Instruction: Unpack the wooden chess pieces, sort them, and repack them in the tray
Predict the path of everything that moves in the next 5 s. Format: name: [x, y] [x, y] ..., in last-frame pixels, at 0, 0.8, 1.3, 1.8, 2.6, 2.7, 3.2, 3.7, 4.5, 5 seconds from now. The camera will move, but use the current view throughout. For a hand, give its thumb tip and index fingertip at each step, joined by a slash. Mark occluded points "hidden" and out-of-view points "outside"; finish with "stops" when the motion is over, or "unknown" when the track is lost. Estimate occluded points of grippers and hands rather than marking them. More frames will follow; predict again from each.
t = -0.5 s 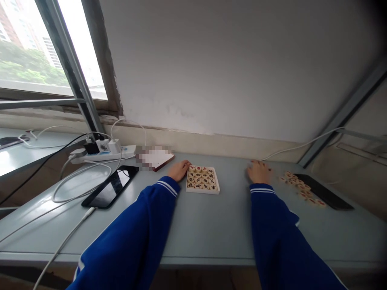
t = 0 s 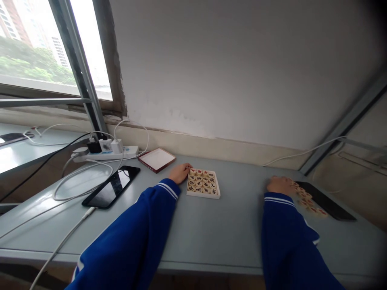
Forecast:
round wooden chess piece: hidden [229, 170] [211, 173] [213, 173] [205, 173] [205, 173] [205, 173] [205, 173] [205, 173] hidden
round wooden chess piece: hidden hidden hidden hidden hidden hidden hidden hidden [227, 174] [193, 174]
right hand: [271, 181]/[266, 182] [231, 171]/[230, 167] [212, 176]/[209, 172] [212, 175]/[212, 168] [215, 175]/[214, 169] [219, 173]/[219, 167] [282, 182]/[290, 180] unknown

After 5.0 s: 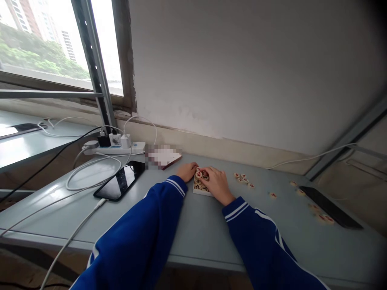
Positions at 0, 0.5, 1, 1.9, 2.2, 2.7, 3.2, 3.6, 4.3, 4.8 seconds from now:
round wooden chess piece: hidden hidden hidden [222, 170] [207, 175] stops
round wooden chess piece: hidden hidden hidden hidden hidden hidden hidden [235, 174] [212, 177] [212, 176]
left hand: [197, 166]/[198, 169] [197, 166]/[198, 169] [197, 166]/[198, 169] [197, 174]/[196, 165] stops
right hand: [200, 176]/[201, 171] [202, 177]/[199, 174] [210, 172]/[207, 172] [223, 171]/[225, 170] [207, 179]/[207, 174] [208, 179]/[208, 174] [227, 172]/[224, 169] [234, 174]/[235, 174] [214, 179]/[212, 173] [227, 173]/[222, 169]

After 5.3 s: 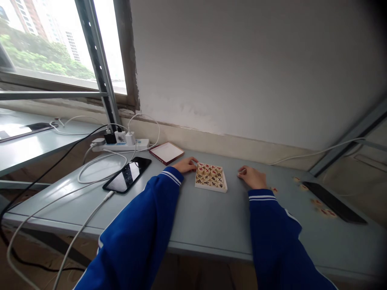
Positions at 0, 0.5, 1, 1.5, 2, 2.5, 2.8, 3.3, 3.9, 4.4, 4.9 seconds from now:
round wooden chess piece: [239, 173] [221, 170] [220, 170] [220, 172] hidden hidden hidden hidden hidden hidden hidden
round wooden chess piece: hidden hidden hidden [241, 175] [214, 164] [200, 174] stops
round wooden chess piece: [251, 181] [251, 181] [251, 181] [251, 181] [251, 181] [251, 181] [251, 181] [244, 181] [208, 175] stops
right hand: [240, 174]/[240, 172] [222, 175]/[220, 170] [220, 175]/[219, 170] [242, 172]/[242, 171] [217, 167]/[214, 163] [203, 177]/[198, 172] [204, 176]/[199, 173] [243, 180]/[243, 179] [208, 177]/[208, 172] stops

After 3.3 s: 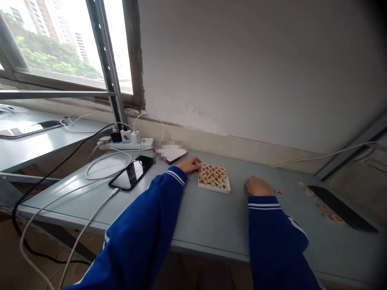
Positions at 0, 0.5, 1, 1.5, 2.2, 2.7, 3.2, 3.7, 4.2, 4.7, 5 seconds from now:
round wooden chess piece: [247, 183] [212, 175] stops
round wooden chess piece: [279, 193] [279, 193] [279, 193] [279, 193] [257, 187] [246, 183] [218, 176] stops
right hand: [246, 182]/[247, 180] [212, 177]/[212, 172] [211, 178]/[210, 173] [212, 179]/[209, 173] [270, 190]/[270, 191] [249, 186]/[245, 183] [219, 178]/[218, 174] [220, 179]/[216, 175] [221, 180]/[217, 176] [236, 170]/[235, 168] [285, 182]/[291, 178]

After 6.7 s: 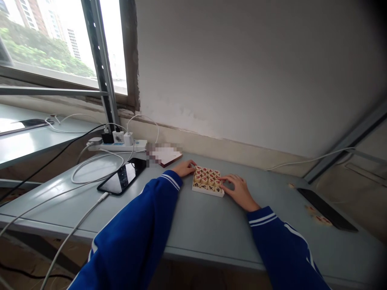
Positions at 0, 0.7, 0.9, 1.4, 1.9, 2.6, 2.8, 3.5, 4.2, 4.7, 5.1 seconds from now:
round wooden chess piece: hidden hidden hidden hidden hidden [228, 177] [204, 180] [197, 183] stops
round wooden chess piece: hidden hidden hidden hidden hidden hidden [244, 182] [244, 182] [217, 177] [205, 184] [205, 185]
right hand: [221, 185]/[219, 180] [292, 190]/[296, 187] unknown

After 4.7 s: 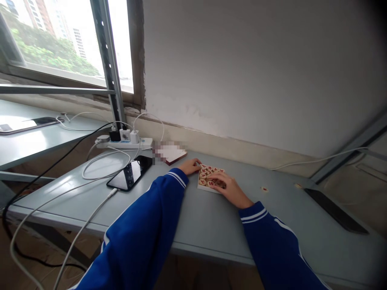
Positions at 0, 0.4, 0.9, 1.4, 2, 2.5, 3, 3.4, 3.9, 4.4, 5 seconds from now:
round wooden chess piece: [264, 189] [264, 189] [264, 189] [258, 189] [219, 185] stops
round wooden chess piece: [298, 186] [298, 186] [298, 186] [298, 186] [298, 186] [298, 186] hidden hidden hidden [267, 176] [228, 184]
right hand: [212, 185]/[207, 178] [221, 177]/[220, 177] [216, 182]/[217, 187] [256, 187]/[258, 188] [218, 188]/[218, 183] [237, 171]/[233, 169] [283, 182]/[290, 178] [283, 184]/[286, 183] [292, 182]/[293, 178] [263, 177]/[265, 174] [231, 186]/[226, 183]

